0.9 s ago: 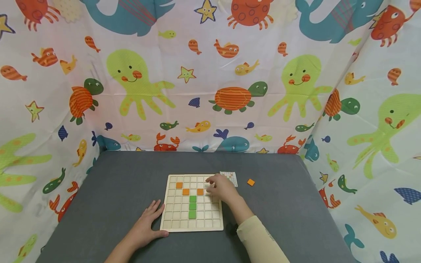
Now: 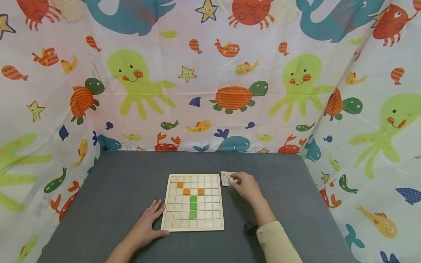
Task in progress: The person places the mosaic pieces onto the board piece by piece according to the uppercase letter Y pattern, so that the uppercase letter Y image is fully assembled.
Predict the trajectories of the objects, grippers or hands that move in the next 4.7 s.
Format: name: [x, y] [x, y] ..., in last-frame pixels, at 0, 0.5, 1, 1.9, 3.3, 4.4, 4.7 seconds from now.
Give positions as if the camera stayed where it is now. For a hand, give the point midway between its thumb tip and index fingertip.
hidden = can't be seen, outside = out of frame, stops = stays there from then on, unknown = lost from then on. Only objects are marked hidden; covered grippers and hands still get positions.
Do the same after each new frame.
orange square mosaic tile: hidden hidden hidden [252, 181] [242, 180] [224, 181] [221, 182]
right hand: [231, 180] [238, 179] [243, 179] [252, 180] [242, 180] [225, 180] [221, 182]

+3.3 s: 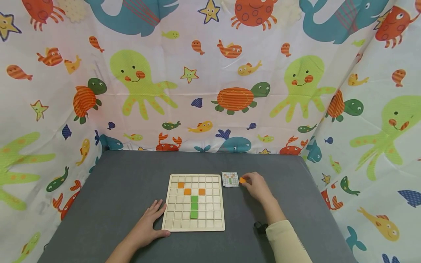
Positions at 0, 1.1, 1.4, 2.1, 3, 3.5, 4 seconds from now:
orange square mosaic tile: [243, 180] [225, 181] [222, 183] [215, 183] [209, 184] stops
right hand: [243, 181] [226, 181] [222, 182] [217, 182] [211, 184] stops

